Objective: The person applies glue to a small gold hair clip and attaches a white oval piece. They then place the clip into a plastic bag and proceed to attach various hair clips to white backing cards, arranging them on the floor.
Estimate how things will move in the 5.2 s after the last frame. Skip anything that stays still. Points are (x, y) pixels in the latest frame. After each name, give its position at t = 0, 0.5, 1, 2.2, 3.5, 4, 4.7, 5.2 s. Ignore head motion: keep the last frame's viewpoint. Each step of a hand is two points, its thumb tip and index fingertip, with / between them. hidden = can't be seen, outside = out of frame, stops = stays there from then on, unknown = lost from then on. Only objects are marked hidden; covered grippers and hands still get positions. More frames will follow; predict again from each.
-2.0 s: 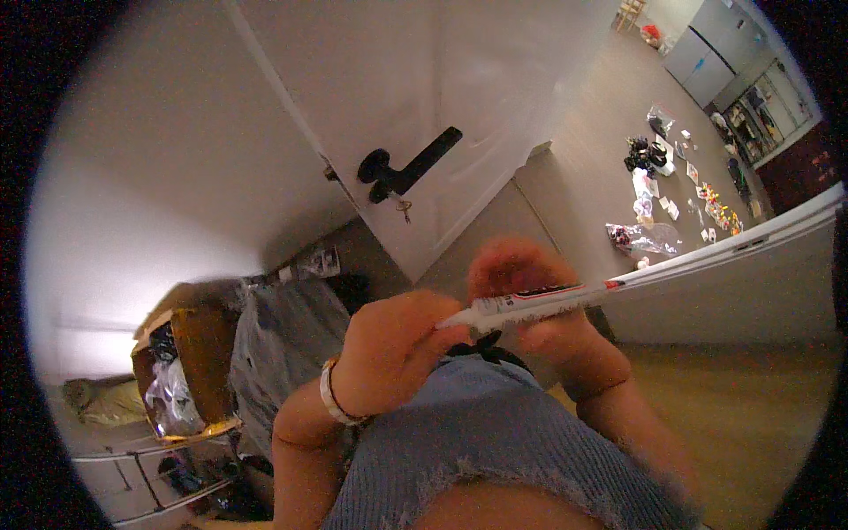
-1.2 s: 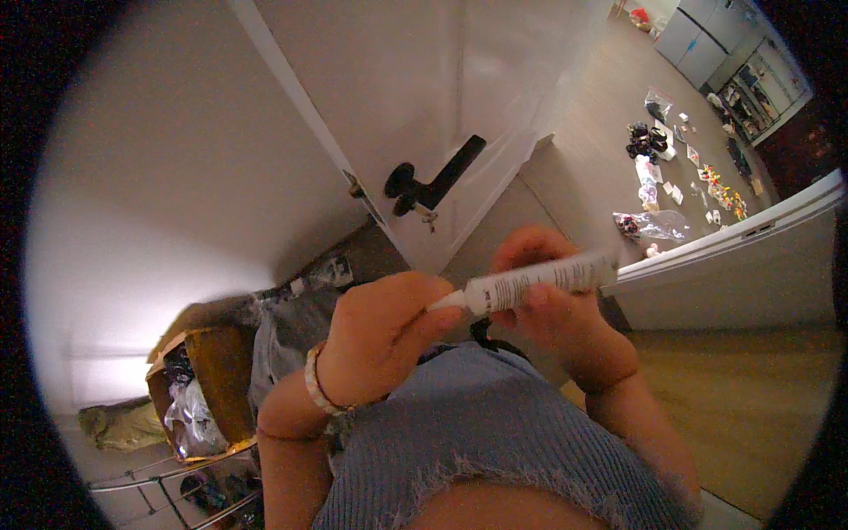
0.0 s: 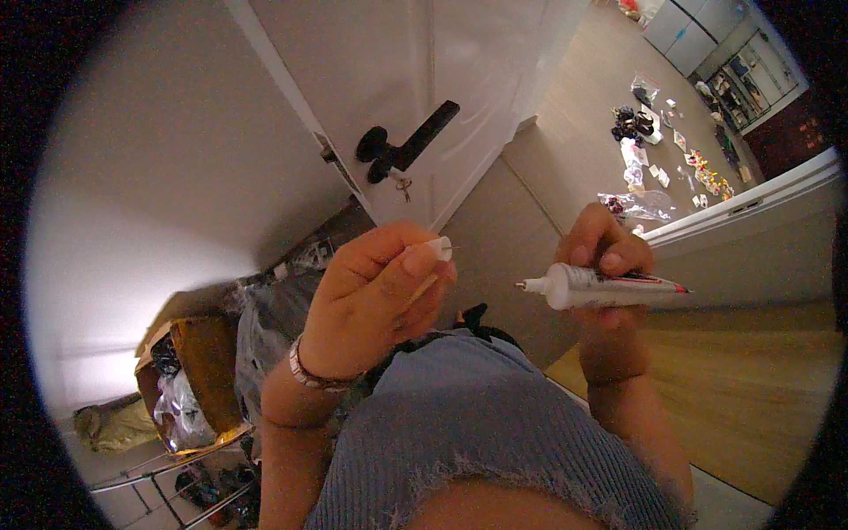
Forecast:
white B-7000 glue tube: (603, 288) (561, 270) (571, 249) (667, 260) (753, 137) (757, 131) stops
small white glue cap: (437, 249) (477, 271) (441, 248) hidden hidden hidden hidden hidden
small gold hair clip: hidden hidden (492, 280) (627, 236) (727, 121) (730, 121) stops
left hand: (423, 241)/(447, 261) (475, 281)/(492, 264) (432, 243)/(449, 248) (590, 226)/(596, 231) (719, 118)/(723, 112) unknown
right hand: (598, 337)/(595, 258) (494, 305)/(538, 217) (509, 269)/(539, 200) (649, 238)/(661, 221) (748, 132)/(744, 133) (755, 128)/(750, 129) stops

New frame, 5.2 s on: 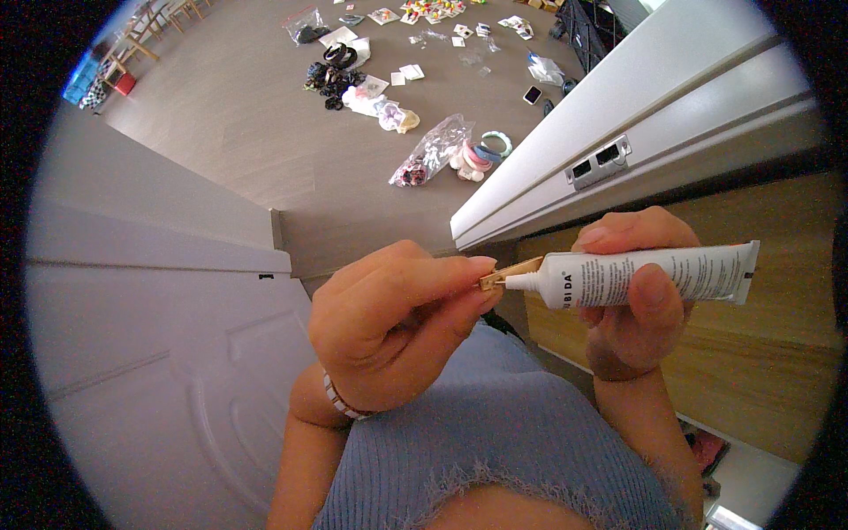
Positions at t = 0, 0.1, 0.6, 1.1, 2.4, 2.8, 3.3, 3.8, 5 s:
white B-7000 glue tube: (636, 277) (637, 273) (639, 266) (649, 267) (661, 276) (674, 239) (616, 260) (614, 278) (607, 263)
small gold hair clip: (510, 273) (511, 270) (516, 267) (521, 270) (515, 275) (512, 279) (522, 279) (515, 269) (518, 240)
left hand: (482, 290)/(480, 261) (483, 286)/(482, 261) (487, 284)/(490, 255) (490, 288)/(493, 259) (482, 291)/(484, 263) (479, 293)/(475, 264) (483, 295)/(488, 257) (492, 287)/(489, 242) (489, 244)/(490, 210)
right hand: (637, 285)/(593, 241) (634, 278)/(591, 236) (645, 270)/(596, 231) (662, 265)/(605, 241) (675, 269)/(623, 245) (688, 269)/(679, 166) (512, 312)/(624, 205) (507, 296)/(623, 241) (508, 269)/(607, 225)

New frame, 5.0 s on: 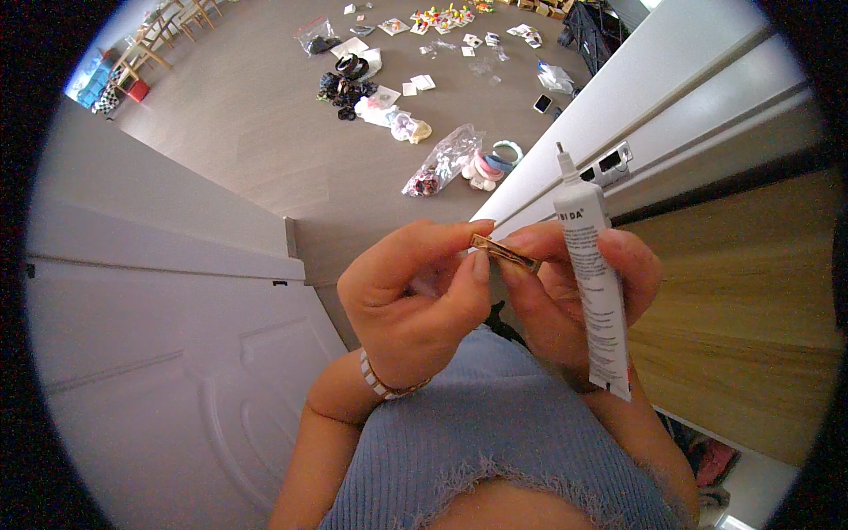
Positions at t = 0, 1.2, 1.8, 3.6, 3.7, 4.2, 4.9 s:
white B-7000 glue tube: (595, 276) (602, 260) (598, 274) (614, 311) (610, 312) (588, 264) (497, 298)
small gold hair clip: (505, 253) (510, 234) (511, 246) (518, 291) (516, 292) (461, 203) (370, 144)
left hand: (478, 257)/(479, 224) (481, 248)/(485, 216) (485, 252)/(485, 224) (488, 300)/(473, 267) (480, 303)/(465, 270) (424, 207)/(428, 190) (336, 164)/(353, 146)
right hand: (499, 281)/(590, 238) (509, 260)/(598, 216) (503, 279)/(598, 234) (603, 295)/(515, 285) (570, 315)/(534, 238) (503, 285)/(588, 208) (482, 330)/(495, 274)

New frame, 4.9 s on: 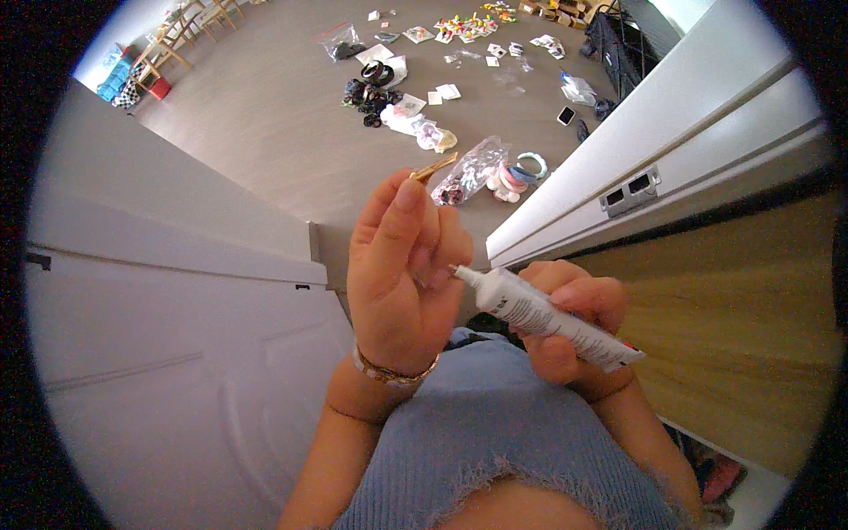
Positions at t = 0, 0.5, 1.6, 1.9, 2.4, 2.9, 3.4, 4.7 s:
white B-7000 glue tube: (546, 318) (514, 336) (524, 336) (530, 344) (536, 358) (540, 365) (539, 373) (527, 300)
small gold hair clip: (433, 167) (383, 153) (393, 150) (398, 155) (407, 171) (412, 181) (417, 192) (408, 218)
left hand: (398, 184)/(416, 168) (349, 184)/(360, 147) (357, 179)/(367, 140) (368, 185)/(377, 143) (375, 204)/(379, 154) unknown
right hand: (529, 347)/(546, 296) (480, 366)/(512, 315) (491, 367)/(519, 314) (493, 371)/(524, 324) (501, 382)/(532, 339) (517, 393)/(542, 346) (502, 402)/(538, 358) (489, 330)/(496, 265)

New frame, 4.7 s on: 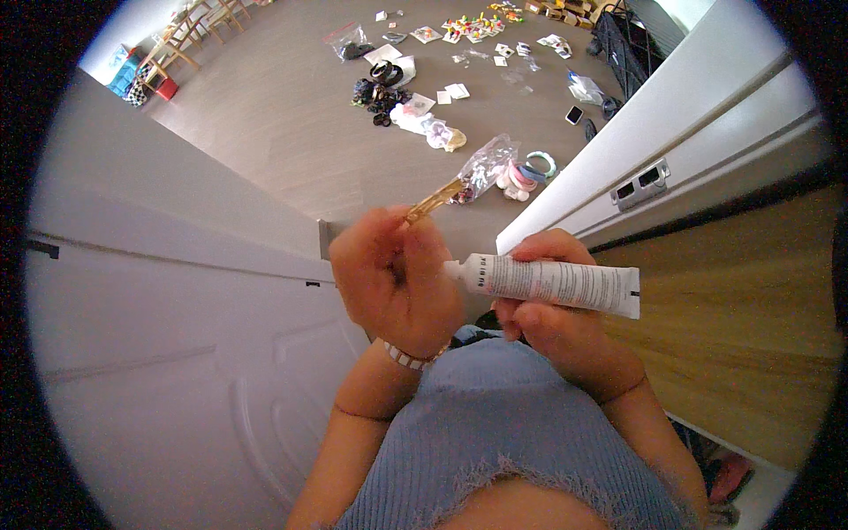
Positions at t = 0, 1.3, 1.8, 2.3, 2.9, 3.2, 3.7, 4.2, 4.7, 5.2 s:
white B-7000 glue tube: (546, 282) (480, 492) outside outside outside outside hidden hidden hidden hidden
small gold hair clip: (435, 200) (381, 515) outside outside outside outside outside outside outside outside
left hand: (414, 222)/(378, 210) (392, 523)/outside outside outside outside outside outside outside outside outside
right hand: (510, 311)/(515, 249) (489, 510)/(443, 465) outside outside outside outside outside outside outside outside

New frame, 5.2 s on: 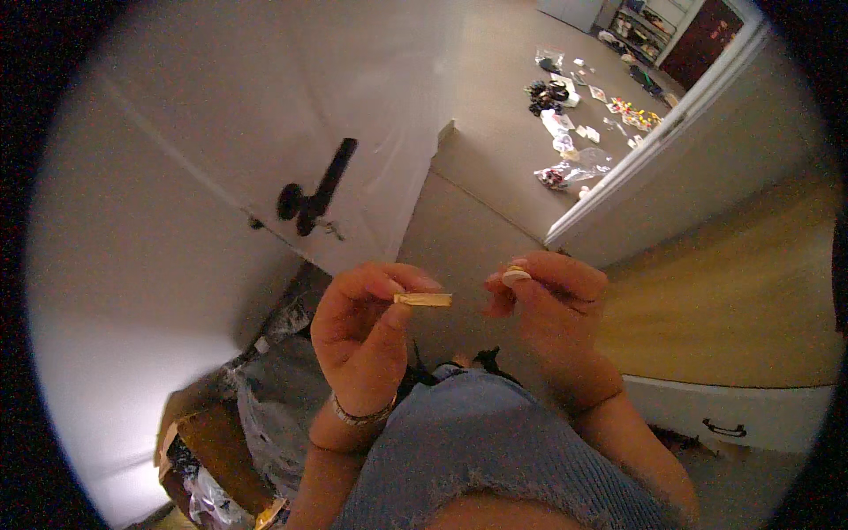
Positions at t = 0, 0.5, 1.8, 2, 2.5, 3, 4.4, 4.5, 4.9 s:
small gold hair clip: (423, 299) (593, 224) (607, 33) (606, 27) (603, 8) (616, 11) hidden hidden hidden
white oval piece with gold stud: (517, 274) (634, 230) (630, 58) (627, 53) (620, 19) (628, 10) stops
left hand: (403, 307)/(395, 288) (576, 226)/(576, 210) (603, 30)/(601, 29) (602, 24)/(601, 23) (598, 6)/(599, 4) (613, 11)/(612, 7) stops
right hand: (503, 289)/(500, 272) (633, 237)/(631, 223) (631, 57)/(632, 52) (631, 53)/(629, 50) (619, 19)/(622, 18) (623, 12)/(628, 7) stops

